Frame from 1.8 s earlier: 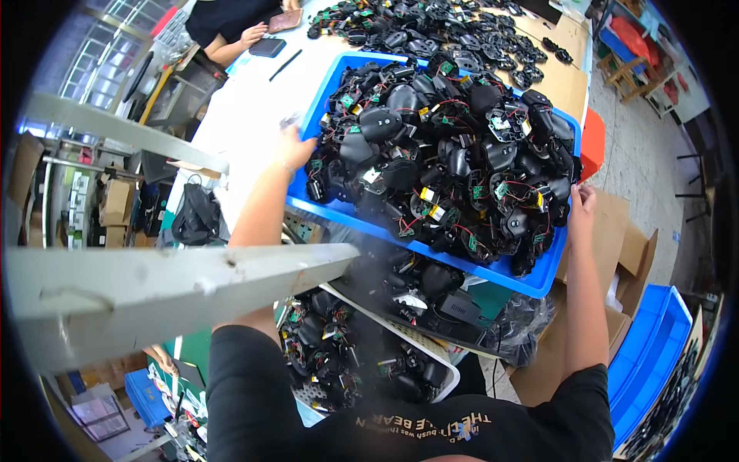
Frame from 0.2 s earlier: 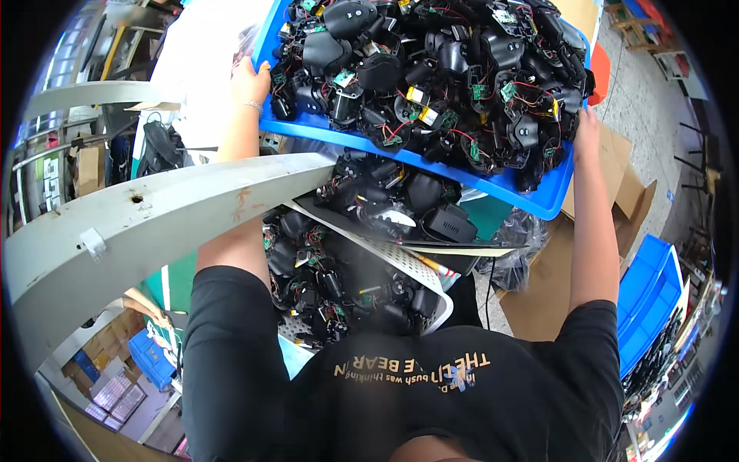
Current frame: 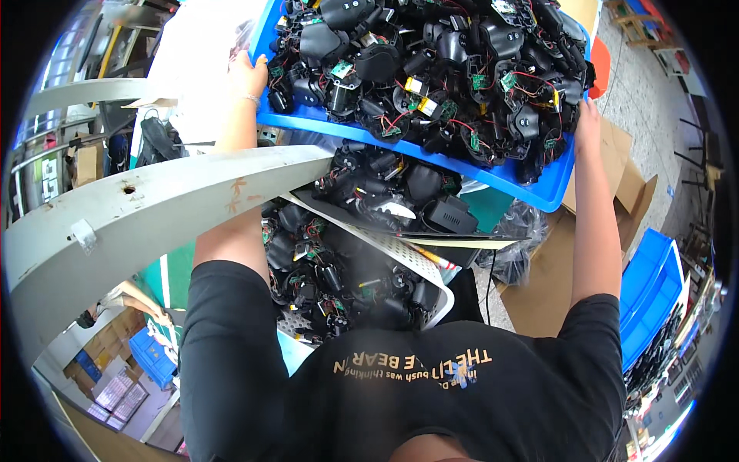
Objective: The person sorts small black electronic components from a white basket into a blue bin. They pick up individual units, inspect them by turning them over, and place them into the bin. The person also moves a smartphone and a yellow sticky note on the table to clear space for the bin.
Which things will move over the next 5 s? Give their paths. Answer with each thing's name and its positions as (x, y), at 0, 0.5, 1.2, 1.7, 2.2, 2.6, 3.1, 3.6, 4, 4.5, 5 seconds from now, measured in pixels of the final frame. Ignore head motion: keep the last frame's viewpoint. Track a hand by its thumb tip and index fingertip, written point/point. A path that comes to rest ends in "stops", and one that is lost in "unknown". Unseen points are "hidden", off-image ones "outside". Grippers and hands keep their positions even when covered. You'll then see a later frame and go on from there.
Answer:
blue bin full of black components: (425, 72) (423, 78) (426, 56) (433, 52) (434, 52) (431, 53) stops
black two-shell component with buttons: (523, 122) (523, 122) (523, 122) (523, 122) (523, 122) (523, 122) (523, 122) (523, 122) (522, 118) (645, 211) (529, 410)
left hand: (263, 54)/(248, 58) (263, 52)/(248, 52) (271, 59)/(253, 56) (261, 57)/(250, 57) (260, 58)/(248, 56) (257, 59)/(245, 59) (259, 57)/(245, 58) (174, 148)/(191, 121) (254, 280)/(257, 277) (304, 315)/(303, 312) (460, 439)/(459, 366)
right hand: (580, 94)/(574, 89) (581, 94)/(573, 89) (578, 99)/(576, 99) (576, 94)/(568, 91) (578, 93)/(570, 93) (577, 93)/(568, 92) (575, 94)/(568, 99) (532, 106)/(558, 84) (496, 96)/(517, 54) (711, 196)/(671, 137) (663, 359)/(576, 415)

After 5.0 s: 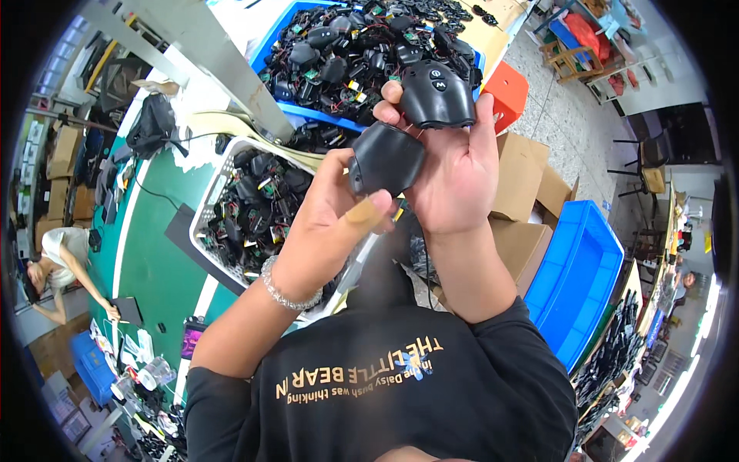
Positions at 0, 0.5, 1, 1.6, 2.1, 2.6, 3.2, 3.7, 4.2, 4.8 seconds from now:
black two-shell component with buttons: (413, 125) (385, 194) (379, 221) (389, 222) (439, 73) (426, 82) (424, 78) (416, 83) (416, 83) hidden
left hand: (386, 186)/(375, 159) (353, 248)/(359, 221) (360, 257)/(363, 237) (387, 262)/(389, 269) (284, 280)/(287, 274) (299, 291)/(298, 287) unknown
right hand: (494, 98)/(415, 77) (465, 156)/(371, 156) (420, 187)/(370, 199) (408, 189)/(379, 198) (464, 59)/(446, 56) (440, 65)/(431, 72) (427, 67)/(443, 65) (340, 200)/(336, 182) (306, 250)/(301, 228) (297, 237)/(298, 215)

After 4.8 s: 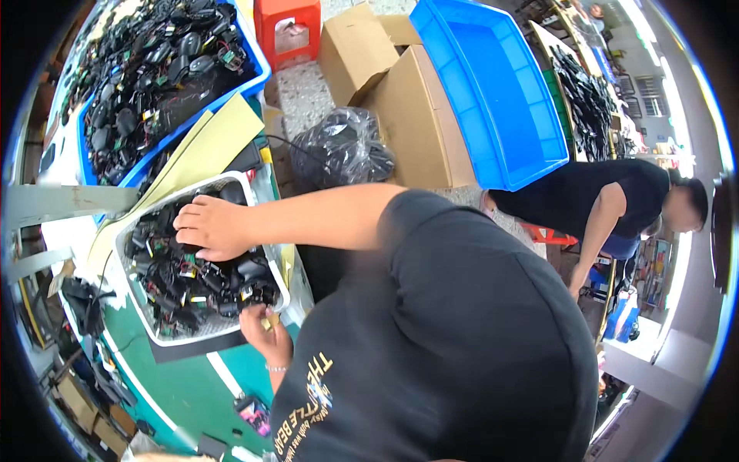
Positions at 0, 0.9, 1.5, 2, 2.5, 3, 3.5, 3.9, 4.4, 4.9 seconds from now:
left hand: (268, 312)/(265, 309) (291, 347)/(285, 348) (312, 345)/(307, 343) (335, 349)/(329, 342) (335, 367)/(332, 363) (339, 385)/(332, 384) (286, 399)/(274, 405) (253, 374)/(240, 377) (273, 372)/(257, 371) (312, 345)/(299, 341)
right hand: (201, 259)/(182, 242) (173, 197)/(160, 177) (305, 412)/(294, 422) (308, 431)/(303, 432) (303, 424)/(293, 433) (260, 303)/(247, 302) (262, 312)/(248, 309) (259, 310)/(244, 306) (258, 308)/(243, 307) (286, 328)/(278, 339)

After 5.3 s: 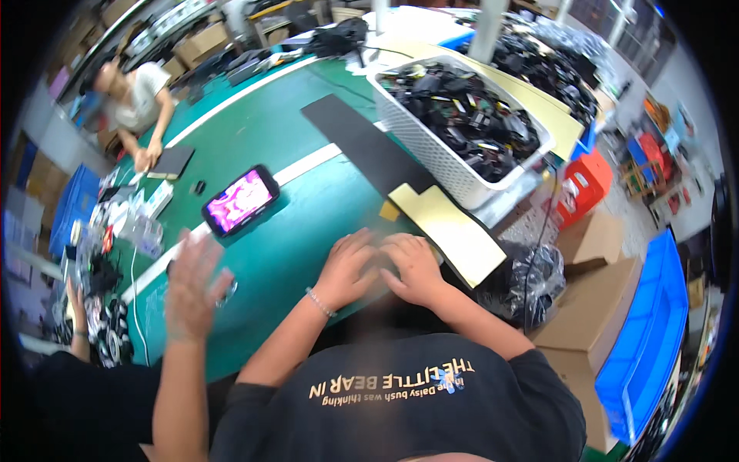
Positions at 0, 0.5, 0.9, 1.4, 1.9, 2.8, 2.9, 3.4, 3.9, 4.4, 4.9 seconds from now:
black component with yellow battery: hidden hidden hidden (491, 160) (485, 162) (431, 196) (406, 229) (399, 221) (407, 232) (419, 221) (409, 226)
left hand: (378, 270)/(382, 251) (429, 265)/(428, 251) (438, 272)/(428, 264) (426, 231)/(423, 229) (416, 233)/(419, 233) (383, 200)/(415, 211) (376, 200)/(412, 214) (384, 200)/(410, 197) (402, 206)/(415, 212) (414, 194)/(425, 196) (407, 201)/(418, 203)
right hand: (385, 272)/(384, 249) (391, 267)/(389, 254) (395, 299)/(392, 288) (490, 171)/(507, 142) (477, 179)/(484, 148) (433, 210)/(437, 171) (399, 238)/(396, 205) (399, 219)/(407, 196) (446, 192)/(440, 162) (618, 212)/(628, 200) (638, 340)/(646, 338)

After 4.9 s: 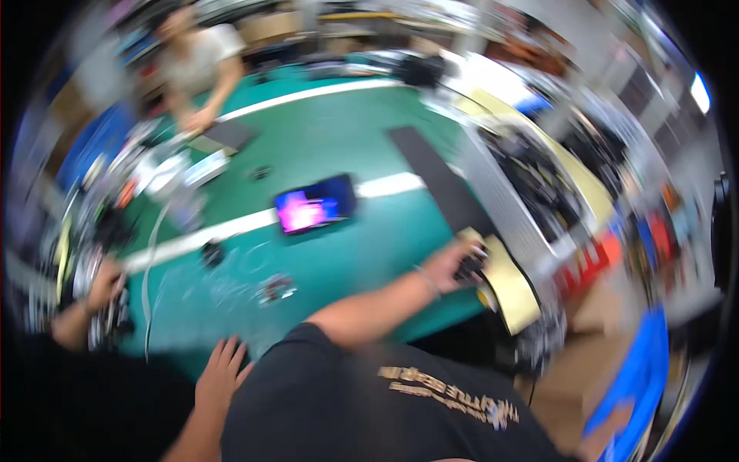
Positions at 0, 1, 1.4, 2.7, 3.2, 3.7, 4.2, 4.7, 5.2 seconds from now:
black component with yellow battery: (470, 267) (459, 256) (455, 261) (419, 269) (388, 286) (383, 287) (377, 287) stops
empty blue bin: (633, 387) (648, 382) (622, 381) hidden hidden hidden (297, 108) (310, 122) (319, 133)
left hand: (473, 245)/(479, 248) (461, 232)/(474, 243) (455, 236)/(468, 244) (422, 244)/(432, 249) (385, 260)/(395, 263) (381, 262)/(392, 266) (375, 266)/(387, 269) stops

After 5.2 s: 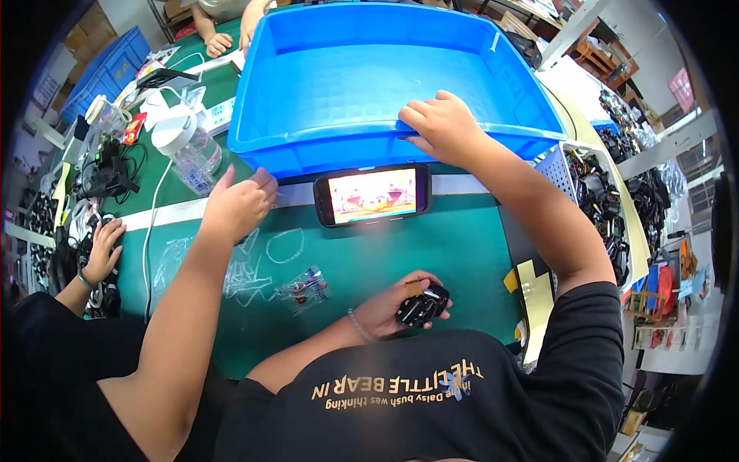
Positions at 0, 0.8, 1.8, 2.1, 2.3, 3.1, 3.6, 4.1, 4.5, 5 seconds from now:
black component with yellow battery: (421, 306) (373, 165) (444, 248) (422, 243) (391, 201) (381, 105) hidden hidden hidden hidden
empty blue bin: (387, 87) (394, 72) (389, 80) (391, 89) (393, 88) (401, 96) stops
black power adapter with cable: (553, 306) (553, 306) (553, 306) (553, 306) (553, 306) (553, 306) (553, 306) (553, 306) (542, 293) (581, 324)
left hand: (425, 278)/(439, 284) (344, 125)/(374, 111) (442, 235)/(446, 210) (414, 222)/(419, 195) (368, 166)/(383, 144) (407, 93)/(396, 97) (440, 78)/(429, 74) outside (605, 458)/(599, 453) (550, 306)/(555, 302)
right hand: (411, 139)/(406, 120) (418, 61)/(429, 44) (390, 98)/(398, 81) (372, 133)/(376, 112) (366, 139)/(375, 118) (497, 218)/(505, 195) (586, 319)/(595, 315) (570, 340)/(574, 339) (542, 295)/(558, 303) (580, 323)/(591, 327)

